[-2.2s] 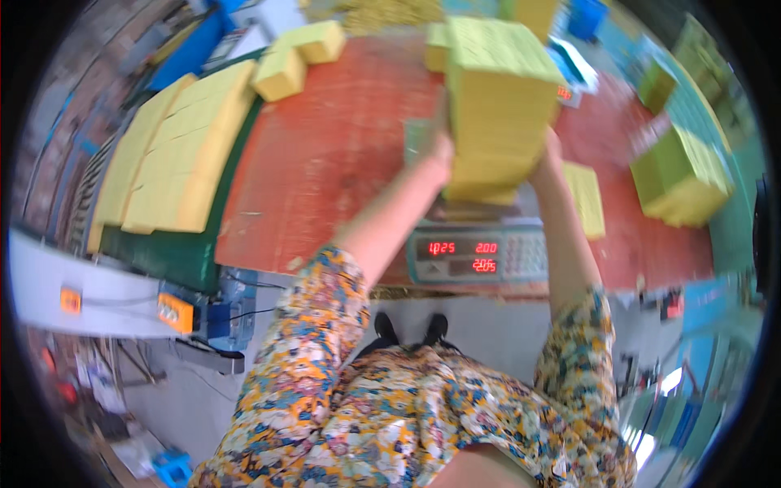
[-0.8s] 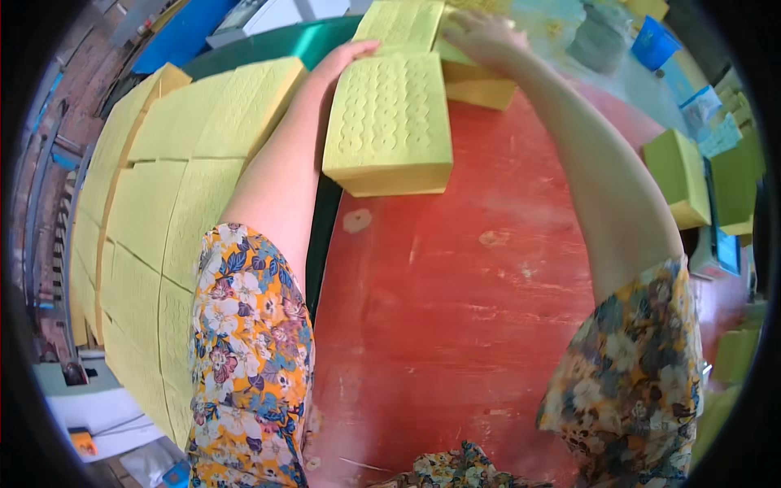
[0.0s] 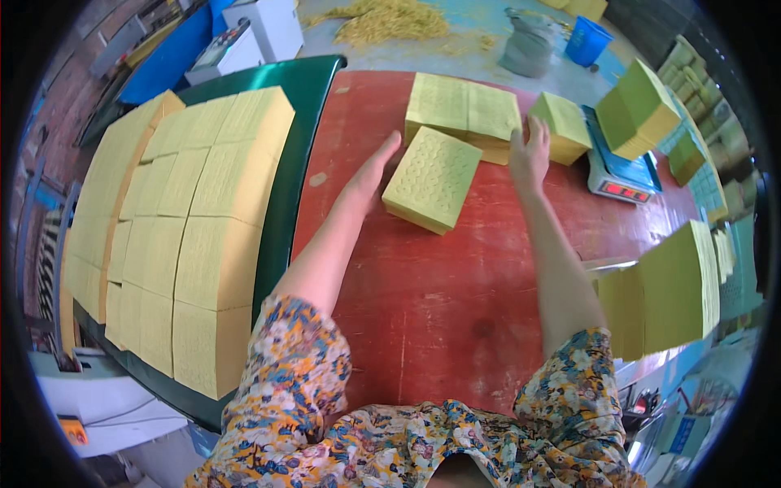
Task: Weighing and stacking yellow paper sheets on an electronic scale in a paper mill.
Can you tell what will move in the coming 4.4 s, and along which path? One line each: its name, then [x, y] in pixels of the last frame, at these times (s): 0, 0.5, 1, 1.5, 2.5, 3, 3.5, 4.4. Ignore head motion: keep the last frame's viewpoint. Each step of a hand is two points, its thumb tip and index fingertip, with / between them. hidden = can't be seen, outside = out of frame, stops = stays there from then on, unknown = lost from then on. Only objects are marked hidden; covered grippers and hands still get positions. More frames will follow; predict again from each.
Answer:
short yellow paper stack: [432, 179] [475, 215] [478, 271] [550, 323] stops
thin sheaf of yellow paper: [657, 319] [657, 319] [657, 319] [657, 319] [657, 319] [657, 319] [656, 308] [652, 343]
left hand: [398, 130]/[418, 146] [467, 221]/[464, 204] [464, 269]/[449, 244] [475, 435]/[466, 420] [573, 419]/[575, 413] [644, 337]/[653, 323] [639, 330]/[644, 323] [646, 373]/[649, 367]
right hand: [518, 129]/[535, 117] [511, 220]/[495, 210] [509, 300]/[493, 285] [567, 434]/[564, 422] [565, 429]/[560, 423] [586, 418]/[581, 411] [625, 390]/[621, 384] [653, 347]/[644, 339]

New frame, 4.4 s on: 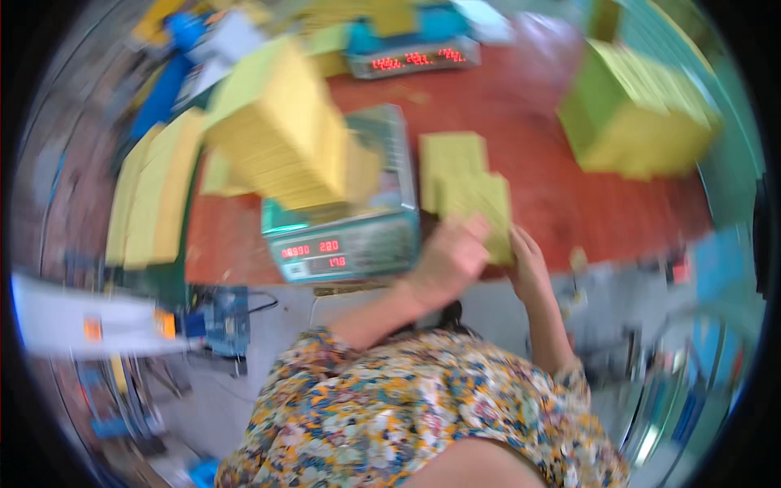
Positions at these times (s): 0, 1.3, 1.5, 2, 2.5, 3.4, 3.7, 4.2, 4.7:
tall yellow paper stack: [278, 128] [278, 128] [278, 128] [278, 128] [278, 128] [278, 128] [278, 128] [295, 130] [312, 148]
thin sheaf of yellow paper: [476, 217] [294, 121] [248, 35] [284, 62] [274, 68] hidden hidden [284, 84] [273, 105]
left hand: [476, 266]/[476, 256] [248, 154]/[255, 165] [211, 52]/[215, 66] [252, 72]/[252, 85] [237, 78]/[245, 94] [210, 216]/[222, 227] [211, 174]/[239, 170] [256, 127]/[274, 86] [253, 134]/[274, 106]
right hand: [513, 233]/[499, 224] [353, 140]/[358, 113] [268, 21]/outside [305, 51]/[326, 30] [311, 47]/[331, 32] [373, 209]/[365, 194] [381, 185]/[375, 171] [345, 164]/[354, 143] [353, 235]/[343, 225]

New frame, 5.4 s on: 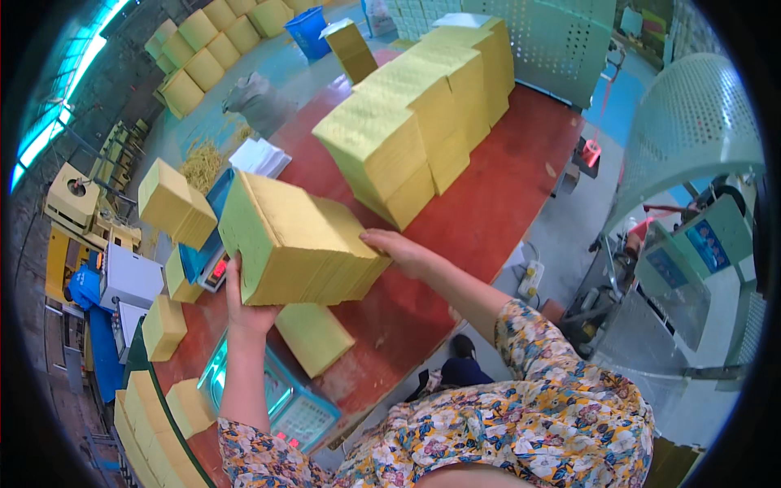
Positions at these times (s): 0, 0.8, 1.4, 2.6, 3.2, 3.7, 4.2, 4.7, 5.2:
tall yellow paper stack: [299, 242] [336, 199] [315, 228] [299, 232] [300, 226] [283, 152] stops
thin sheaf of yellow paper: [246, 232] [316, 174] [291, 205] [285, 191] [286, 174] hidden hidden hidden hidden
tall yellow paper stack: [378, 159] [378, 159] [378, 159] [348, 172] [343, 169] [310, 129] stops
tall yellow paper stack: [421, 122] [421, 122] [421, 122] [396, 124] [395, 122] [340, 103] stops
tall yellow paper stack: [449, 91] [449, 91] [449, 91] [438, 84] [439, 85] [365, 78] stops
tall yellow paper stack: [472, 68] [472, 68] [472, 68] [466, 60] [471, 60] [386, 57] stops
tall yellow paper stack with white top sheet: [488, 49] [488, 49] [488, 49] [484, 36] [491, 38] [404, 35] stops
left hand: [232, 255]/[262, 239] [290, 207]/[320, 205] [371, 266]/[353, 252] [367, 254]/[351, 245] [361, 245]/[327, 241] [363, 307]/[348, 297] outside outside/[229, 483] [174, 424]/[176, 416]
right hand: [362, 233]/[353, 238] [404, 256]/[408, 232] [539, 72]/[536, 77] [510, 56]/[503, 60] [510, 52]/[504, 60] [430, 142]/[425, 153] [326, 455]/[332, 464] outside/[270, 486] [201, 436]/[198, 419]

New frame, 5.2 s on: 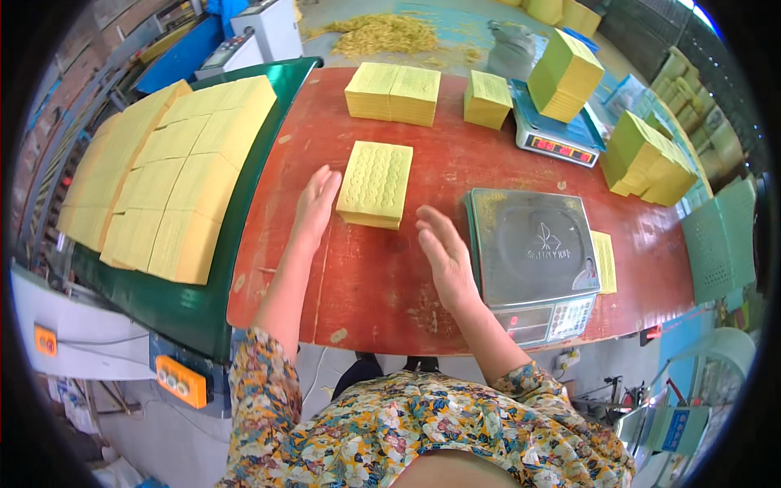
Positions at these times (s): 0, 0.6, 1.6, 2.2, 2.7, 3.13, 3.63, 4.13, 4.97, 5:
short yellow paper stack: [375, 184] [376, 195] [384, 345] [358, 289] [379, 268] [378, 263] [541, 208] [557, 220] [562, 215] [562, 215]
left hand: [331, 173]/[324, 167] [372, 160]/[372, 164] [350, 348]/[334, 318] [299, 297]/[328, 289] [362, 321]/[341, 275] [364, 313]/[349, 276] [473, 194]/[498, 194] [502, 220]/[492, 232] [379, 81]/[378, 72] [379, 79]/[378, 71]
right hand: [424, 234]/[427, 211] [388, 210]/[411, 191] [422, 364]/[411, 356] [400, 304]/[410, 292] [392, 319]/[415, 263] [390, 312]/[407, 265] [589, 208]/[584, 202] [577, 205]/[576, 202] [412, 58]/[422, 60] [410, 54]/[420, 57]

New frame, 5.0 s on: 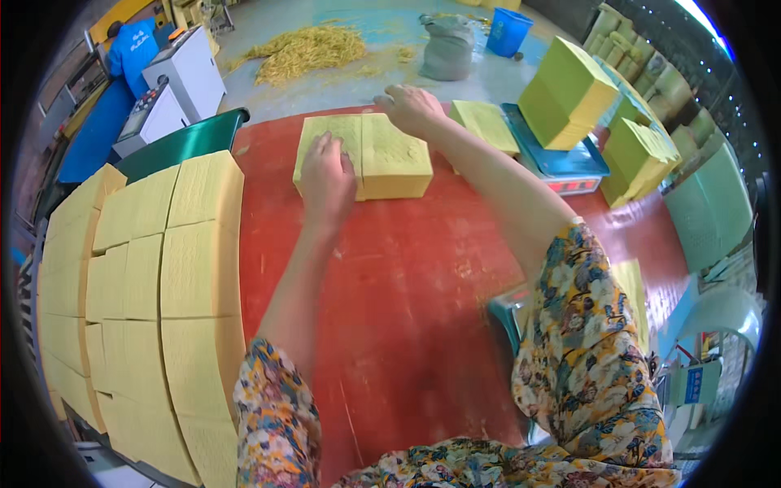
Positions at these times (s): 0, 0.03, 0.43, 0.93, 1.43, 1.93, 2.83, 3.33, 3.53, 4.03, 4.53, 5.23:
short yellow paper stack: [395, 155] [397, 155] [419, 197] [410, 399] [386, 448] [386, 445] [379, 417] [386, 408] [401, 419] [423, 410] [417, 408] [441, 436]
left hand: [344, 156]/[339, 140] [342, 153]/[337, 137] [371, 243]/[355, 233] [388, 429]/[354, 394] outside/[363, 478] outside/[387, 466] [368, 459]/[326, 433] [358, 452]/[353, 420] [378, 474]/[341, 436] [408, 468]/[365, 428] [367, 467]/[369, 425] outside/[406, 444]
right hand: [381, 105]/[392, 103] [374, 97]/[386, 97] [392, 152]/[406, 156] [450, 379]/[453, 358] [453, 479]/[462, 459] [470, 456]/[445, 458] [455, 445]/[437, 409] [462, 444]/[457, 400] [464, 444]/[457, 402] [461, 447]/[457, 402] [468, 438]/[465, 396] [519, 463]/[481, 432]

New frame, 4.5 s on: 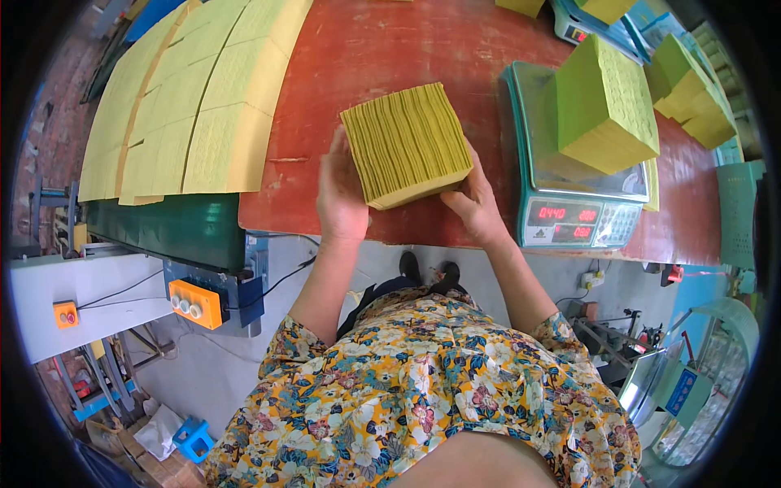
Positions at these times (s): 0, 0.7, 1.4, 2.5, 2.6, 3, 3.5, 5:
short yellow paper stack: [605, 105] [605, 105] [605, 105] [605, 105] [605, 105] [605, 105] [579, 121] [571, 94]
short yellow paper stack: [406, 145] [407, 96] [432, 67] [614, 53] [616, 56] [617, 57] [598, 40] [579, 58]
left hand: [329, 153]/[351, 124] [363, 58]/[363, 47] [348, 39]/[388, 42] [650, 28]/[624, 37] [655, 34]/[629, 40] [639, 26]/[615, 33] [585, 34]/[580, 40] [465, 251]/[470, 250]
right hand: [450, 193]/[455, 137] [486, 154]/[448, 105] [518, 128]/[468, 90] [642, 84]/[631, 74] [642, 82]/[630, 75] [649, 88]/[637, 76] [655, 66]/[609, 51] [570, 269]/[556, 264]

